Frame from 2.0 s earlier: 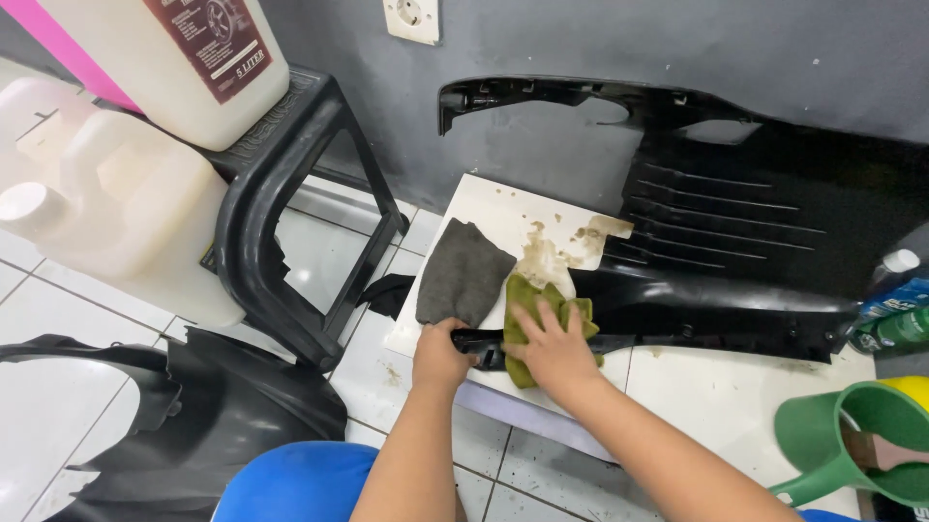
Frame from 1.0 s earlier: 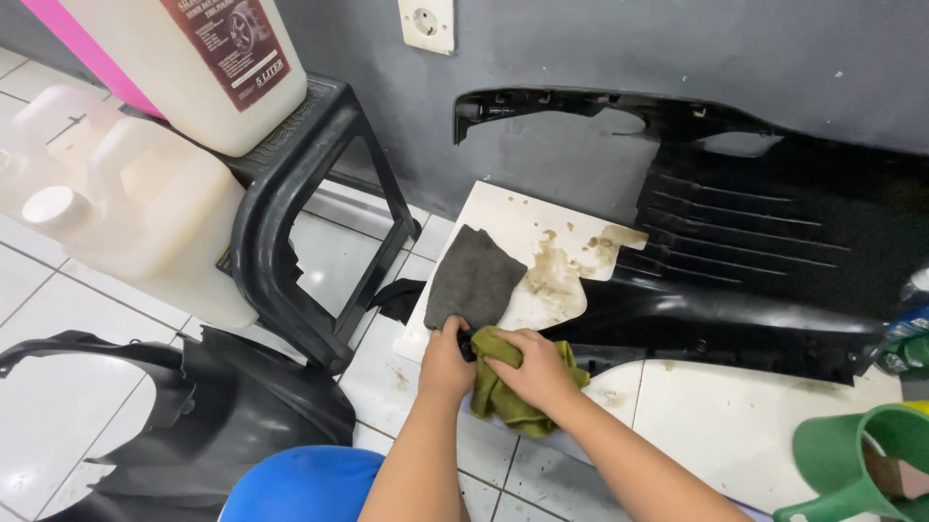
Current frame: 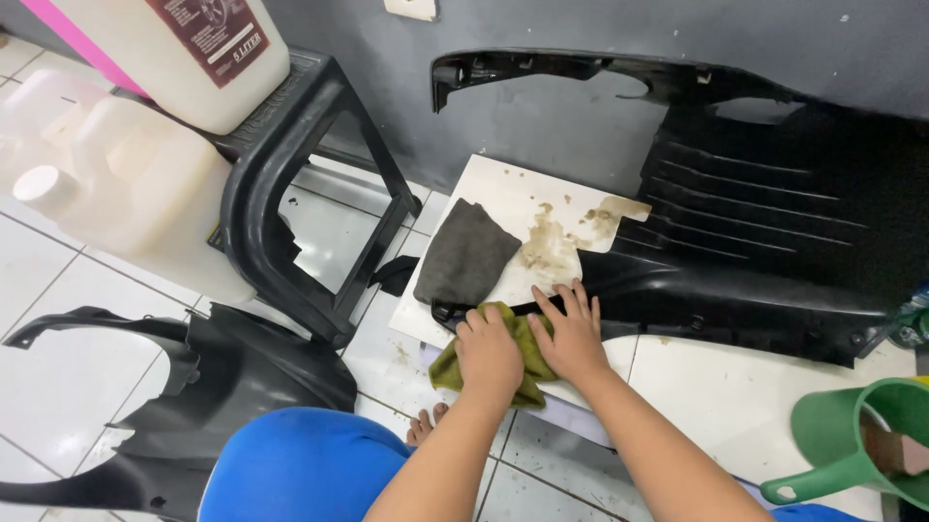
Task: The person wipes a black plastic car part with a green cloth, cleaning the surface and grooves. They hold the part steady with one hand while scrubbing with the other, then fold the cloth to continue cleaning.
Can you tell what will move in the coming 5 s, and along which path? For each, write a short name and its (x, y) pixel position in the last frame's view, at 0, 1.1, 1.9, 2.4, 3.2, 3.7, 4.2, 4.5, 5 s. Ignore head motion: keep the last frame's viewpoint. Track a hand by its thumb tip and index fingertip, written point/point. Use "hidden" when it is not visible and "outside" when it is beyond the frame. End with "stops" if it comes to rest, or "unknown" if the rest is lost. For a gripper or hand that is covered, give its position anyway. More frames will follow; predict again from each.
green cloth: (486, 362) (459, 369) (449, 370) (466, 363) (458, 371) (453, 375) (438, 367) (422, 375) (427, 393)
left hand: (506, 340)/(486, 317) (473, 325)/(472, 320) (462, 329)/(459, 327) (498, 341)/(497, 319) (442, 335)/(434, 327) (451, 347)/(442, 324) (461, 332)/(458, 319) (452, 336)/(450, 338) (433, 342)/(423, 340)

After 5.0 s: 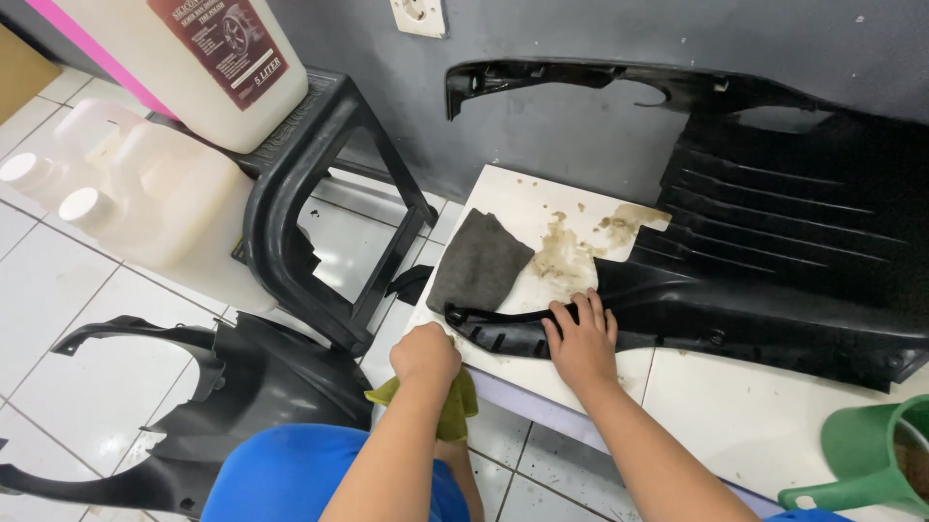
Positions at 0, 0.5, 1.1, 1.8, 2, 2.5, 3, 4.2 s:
green cloth: (440, 399) (462, 376) (471, 372) (465, 375) (468, 376) (474, 375) (470, 361) (497, 372)
left hand: (445, 349)/(436, 347) (477, 344)/(472, 334) (461, 339)/(455, 329) (459, 339)/(460, 327) (463, 336)/(462, 326) (450, 329)/(445, 330) (443, 317)/(438, 319) (509, 319)/(504, 308)

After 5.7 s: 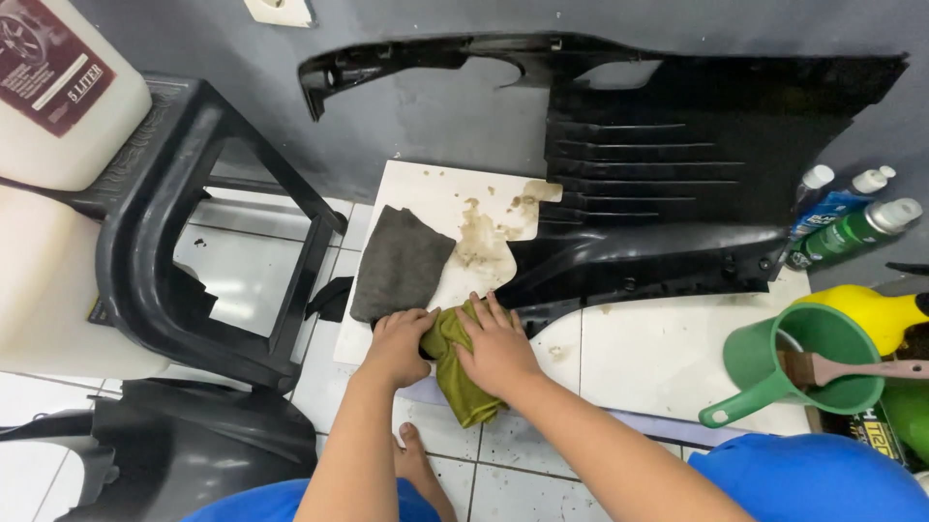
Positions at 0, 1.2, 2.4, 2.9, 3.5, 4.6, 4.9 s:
green cloth: (462, 365) (529, 296) (561, 318) (562, 328) (546, 291) (505, 237) (511, 291)
black ribbed plastic panel: (653, 188) (647, 187) (614, 230) (603, 234) (581, 243) (564, 246) (567, 243)
left hand: (421, 369)/(435, 314) (436, 371)/(439, 315) (423, 387)/(438, 283) (463, 394)/(446, 347) (472, 377)/(506, 294) (465, 371)/(496, 342) (468, 370)/(498, 341)
right hand: (454, 343)/(457, 314) (516, 307)/(508, 296) (554, 302)/(554, 288) (548, 305)/(548, 293) (534, 274)/(528, 265) (491, 211)/(492, 207) (491, 267)/(485, 262)

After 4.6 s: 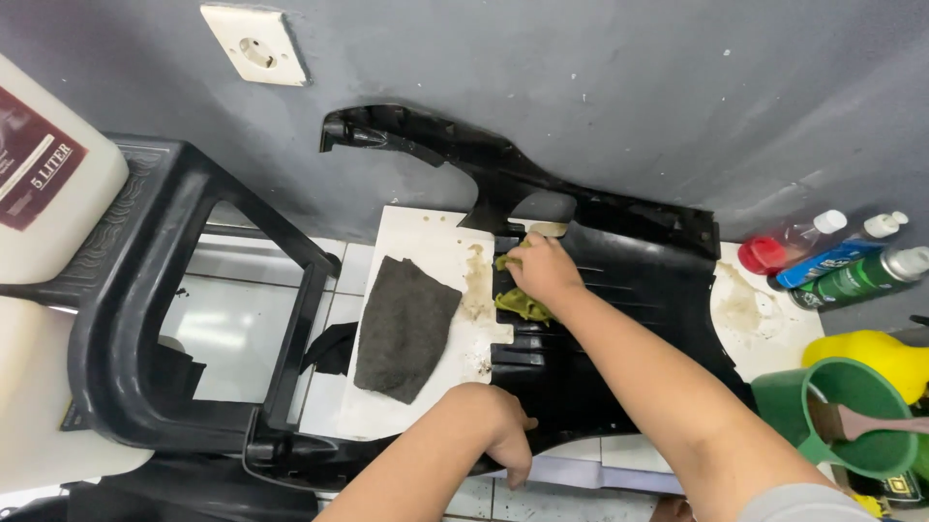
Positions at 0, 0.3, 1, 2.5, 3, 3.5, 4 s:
green cloth: (523, 290) (534, 350) (549, 357) (627, 345) (625, 342) (564, 326) (487, 258)
black ribbed plastic panel: (595, 312) (599, 309) (602, 310) (601, 318) (597, 318) (583, 326) (568, 319)
left hand: (515, 482)/(534, 426) (517, 480)/(536, 424) (510, 480)/(537, 425) (504, 483)/(533, 424) (570, 490)/(578, 407) (573, 457)/(577, 459) (571, 449)/(574, 451)
right hand: (508, 264)/(507, 258) (512, 326)/(504, 318) (535, 335)/(522, 325) (623, 314)/(623, 300) (627, 315)/(623, 298) (552, 306)/(544, 292) (483, 240)/(479, 227)

